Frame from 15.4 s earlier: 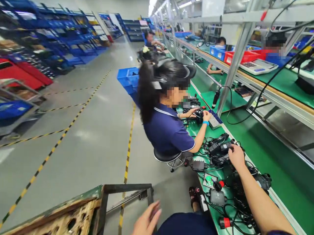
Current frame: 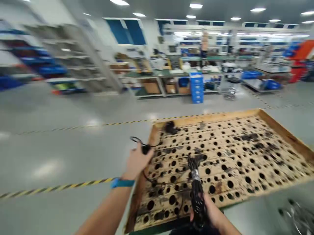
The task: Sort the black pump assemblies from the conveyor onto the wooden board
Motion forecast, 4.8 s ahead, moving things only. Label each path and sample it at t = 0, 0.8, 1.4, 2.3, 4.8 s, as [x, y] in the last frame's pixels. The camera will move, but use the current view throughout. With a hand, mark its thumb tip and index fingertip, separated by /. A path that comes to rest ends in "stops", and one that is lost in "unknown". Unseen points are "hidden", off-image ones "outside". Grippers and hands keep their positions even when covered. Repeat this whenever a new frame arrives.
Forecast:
black pump assembly with coiled cable: [194, 173] [187, 173] [168, 190] [160, 192] hidden
left hand: [151, 149]/[139, 146] [163, 164]/[155, 157] [161, 170]/[154, 160] [161, 163]/[161, 154] unknown
right hand: [199, 188]/[190, 215] [187, 186]/[194, 193] unknown

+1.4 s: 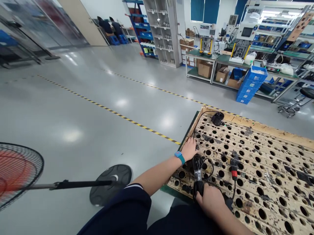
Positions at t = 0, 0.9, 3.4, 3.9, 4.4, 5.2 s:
left hand: [198, 150]/[195, 139] [199, 144]/[201, 137] unknown

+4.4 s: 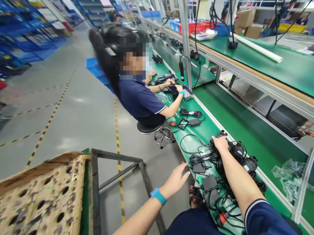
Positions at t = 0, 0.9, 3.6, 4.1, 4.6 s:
black pump assembly with coiled cable: [216, 145] [210, 138] hidden hidden hidden
left hand: [188, 172]/[189, 164] [210, 136]/[205, 131] unknown
right hand: [214, 136]/[224, 137] [216, 152]/[214, 149] unknown

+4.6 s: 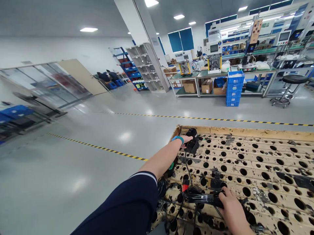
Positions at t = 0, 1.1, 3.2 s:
black pump assembly with coiled cable: [201, 197] [197, 197] [195, 146]
left hand: [196, 139]/[191, 143] [189, 137]/[194, 131] [185, 144]/[187, 139]
right hand: [225, 209]/[219, 200] [226, 210]/[220, 199] [192, 134]/[195, 129]

